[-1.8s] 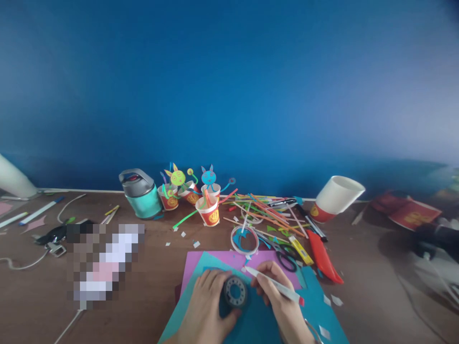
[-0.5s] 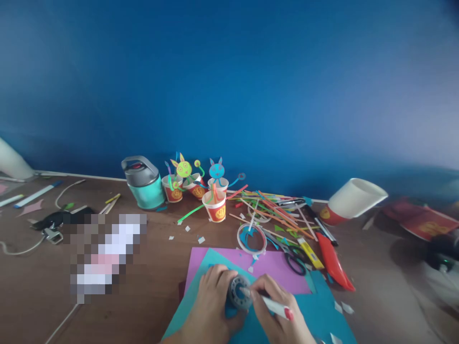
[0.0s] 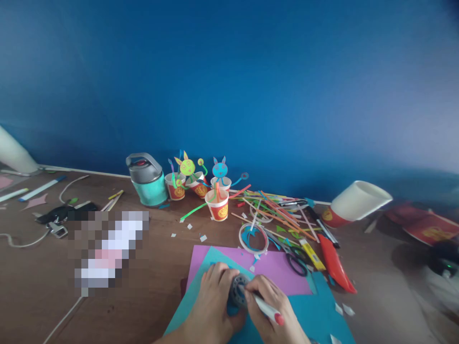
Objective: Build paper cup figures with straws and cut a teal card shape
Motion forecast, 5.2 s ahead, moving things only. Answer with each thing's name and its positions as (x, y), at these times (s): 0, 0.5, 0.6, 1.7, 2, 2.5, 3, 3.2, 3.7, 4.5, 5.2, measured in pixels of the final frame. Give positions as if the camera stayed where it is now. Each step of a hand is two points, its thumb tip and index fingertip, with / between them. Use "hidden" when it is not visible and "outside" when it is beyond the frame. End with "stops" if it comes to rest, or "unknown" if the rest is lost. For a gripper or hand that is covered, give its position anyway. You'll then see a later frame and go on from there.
white marker with red end: (265, 308) (264, 290) (263, 284) (237, 293) (255, 322) (265, 307) (285, 272) (289, 272) (286, 273) (291, 276) (283, 319)
small clear tape roll: (240, 290) (240, 291) (240, 291) (233, 294) (237, 291) (239, 290) (241, 290) (249, 295) stops
left hand: (236, 303)/(241, 278) (237, 304)/(241, 279) (238, 304)/(241, 280) (230, 299)/(236, 285) (234, 300)/(238, 281) (242, 307)/(240, 279) (241, 308)/(240, 279) (247, 317)/(248, 279) (252, 316)/(251, 281) (254, 318)/(249, 281) (257, 312)/(251, 282)
right hand: (249, 291)/(247, 302) (248, 282)/(251, 297) (247, 278)/(253, 293) (242, 291)/(237, 292) (250, 308)/(243, 309) (251, 301)/(249, 306) (277, 263)/(276, 271) (281, 264)/(280, 272) (279, 264)/(279, 273) (282, 265)/(282, 280) (265, 303)/(265, 312)

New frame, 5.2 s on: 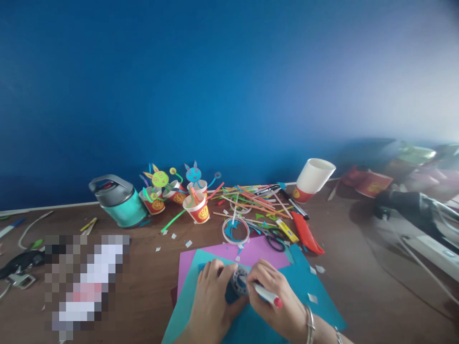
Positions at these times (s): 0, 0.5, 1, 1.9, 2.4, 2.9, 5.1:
white marker with red end: (265, 293) (261, 295) (258, 278) (235, 269) (257, 299) (257, 276) (278, 248)
small clear tape roll: (240, 281) (240, 281) (239, 282) (232, 287) (237, 283) (238, 284) (278, 325)
left hand: (246, 296)/(239, 271) (244, 296)/(239, 270) (245, 297)/(239, 271) (239, 293)/(235, 273) (241, 292)/(239, 270) (246, 295)/(239, 271) (266, 310)/(268, 309)
right hand: (250, 285)/(249, 292) (248, 286)/(248, 294) (246, 275)/(251, 284) (239, 276)/(236, 276) (248, 289)/(244, 295) (246, 277)/(248, 284) (268, 239)/(258, 242)

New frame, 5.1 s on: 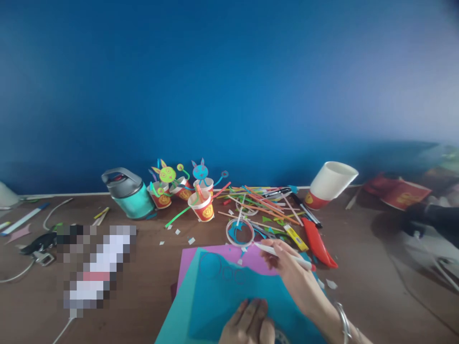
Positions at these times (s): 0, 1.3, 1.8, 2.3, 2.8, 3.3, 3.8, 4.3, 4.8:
white marker with red end: (284, 256) (273, 272) (276, 262) (277, 264) (242, 288) (241, 294) (241, 295) (239, 269) (245, 305)
small clear tape roll: (280, 338) hidden (190, 278) (180, 260) stops
teal card sheet: (255, 291) (255, 291) (244, 298) (242, 298) (255, 296) (256, 296) (254, 297) (239, 289) (241, 285)
left hand: (267, 319)/(269, 319) (272, 331)/(273, 332) (193, 287)/(192, 266) (209, 321)/(212, 306) (219, 339)/(212, 324) (213, 329)/(211, 324) (210, 328)/(209, 329) (206, 321)/(213, 312) (204, 316)/(213, 304)
right hand: (274, 245)/(263, 247) (259, 260)/(253, 266) (263, 256)/(260, 270) (265, 258)/(266, 275) (224, 281)/(229, 290) (226, 286)/(235, 298) (226, 287)/(235, 299) (228, 260)/(237, 270) (229, 297)/(238, 309)

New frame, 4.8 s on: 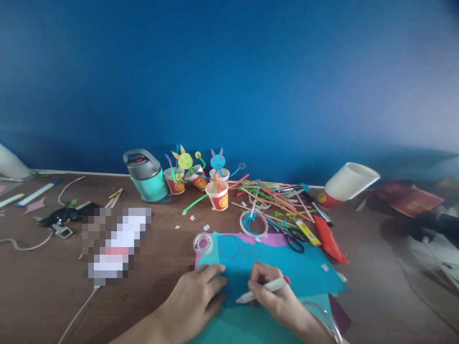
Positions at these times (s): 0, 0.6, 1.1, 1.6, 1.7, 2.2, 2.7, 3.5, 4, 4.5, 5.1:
white marker with red end: (263, 290) (255, 315) (257, 307) (286, 257) (292, 250) (289, 260) (288, 263) (290, 266) (307, 258) (284, 235) (319, 235)
teal card sheet: (273, 270) (271, 275) (270, 274) (267, 278) (266, 279) (264, 281) (264, 282) (265, 283) (269, 291) (240, 247) (254, 263)
left hand: (222, 296)/(230, 287) (225, 298)/(234, 283) (224, 303)/(235, 289) (226, 300)/(235, 291) (225, 297)/(231, 292) (224, 294)/(228, 294) (226, 295)/(228, 295) (226, 297)/(229, 297) (201, 288)/(213, 283) unknown
right hand: (247, 281)/(256, 293) (239, 316)/(249, 318) (244, 301)/(251, 306) (270, 249)/(269, 262) (276, 240)/(281, 254) (271, 249)/(281, 260) (270, 253)/(282, 265) (272, 253)/(264, 245) (289, 241)/(280, 236) (272, 220)/(269, 220) (307, 224)/(307, 220)

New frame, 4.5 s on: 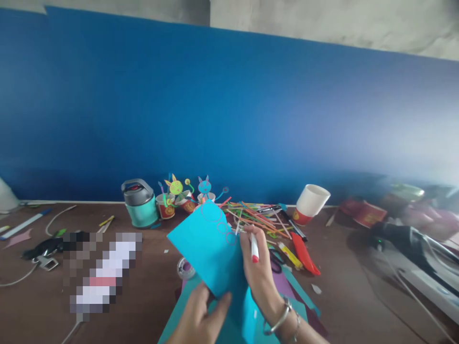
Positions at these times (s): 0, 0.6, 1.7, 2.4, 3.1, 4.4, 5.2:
white marker with red end: (254, 247) (285, 246) (250, 280) (248, 284) (246, 283) (246, 277) (250, 279)
teal card sheet: (219, 260) (234, 278) (220, 277) stops
right hand: (243, 234)/(243, 235) (275, 237)/(275, 234) (234, 274)/(245, 281) (233, 280)/(244, 286) (232, 277)/(243, 285) (233, 271)/(242, 279) (238, 274)/(247, 280)

